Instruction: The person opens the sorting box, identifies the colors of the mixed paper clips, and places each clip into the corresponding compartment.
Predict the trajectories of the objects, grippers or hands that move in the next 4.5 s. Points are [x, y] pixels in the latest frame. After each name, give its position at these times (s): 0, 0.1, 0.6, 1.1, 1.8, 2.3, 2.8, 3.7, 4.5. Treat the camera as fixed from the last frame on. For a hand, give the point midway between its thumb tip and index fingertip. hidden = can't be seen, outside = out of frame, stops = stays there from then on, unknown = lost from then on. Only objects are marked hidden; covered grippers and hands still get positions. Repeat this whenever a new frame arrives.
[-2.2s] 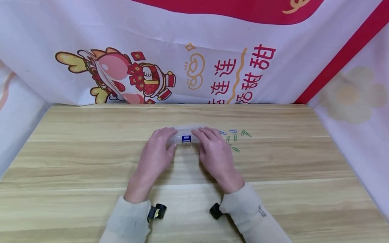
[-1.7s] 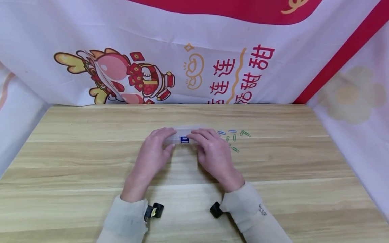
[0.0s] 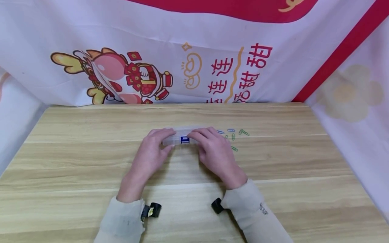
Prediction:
right hand: [190, 139] [190, 139] [189, 140] [191, 139] [194, 141] [195, 138] [198, 141] stops

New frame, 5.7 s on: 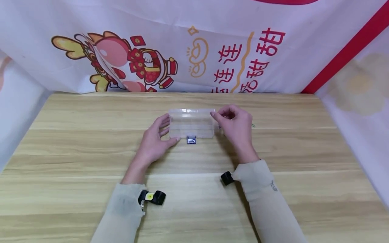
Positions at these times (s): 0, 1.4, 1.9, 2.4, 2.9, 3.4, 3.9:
right hand: [212, 113] [207, 117] [206, 120] [205, 121] [216, 117] [240, 123] [251, 123]

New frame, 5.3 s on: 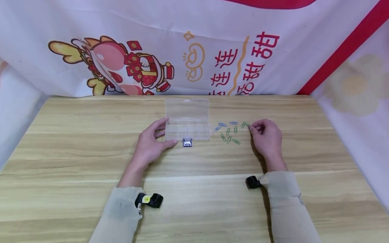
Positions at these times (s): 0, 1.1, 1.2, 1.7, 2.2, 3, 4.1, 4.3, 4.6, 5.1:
green paper clip: [248, 126] [249, 124] [248, 124] [248, 125] [249, 125] [234, 122] [202, 131] stops
right hand: [249, 126] [249, 123] [249, 123] [249, 124] [249, 124] [232, 122] [202, 131] [202, 132] [202, 132] [223, 122]

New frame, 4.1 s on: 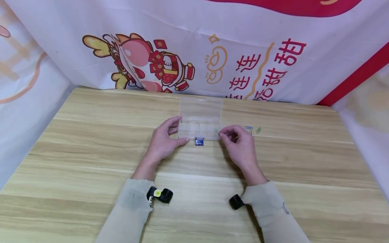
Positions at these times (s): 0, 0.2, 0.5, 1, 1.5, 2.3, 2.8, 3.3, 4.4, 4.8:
green paper clip: [250, 146] [250, 146] [250, 146] [250, 146] [250, 146] [249, 146] [249, 146] [249, 144] [248, 142] [250, 137]
right hand: [218, 133] [218, 133] [218, 133] [239, 125] [261, 127] [249, 137] [245, 144] [246, 143] [249, 141] [249, 135]

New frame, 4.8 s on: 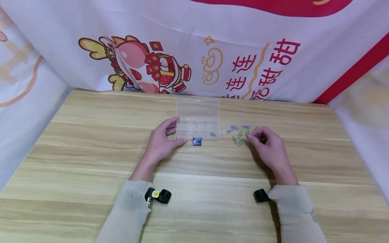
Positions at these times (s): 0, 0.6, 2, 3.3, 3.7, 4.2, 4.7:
green paper clip: [247, 136] [244, 129] [215, 135] stops
right hand: [246, 134] [242, 129] [216, 134] stops

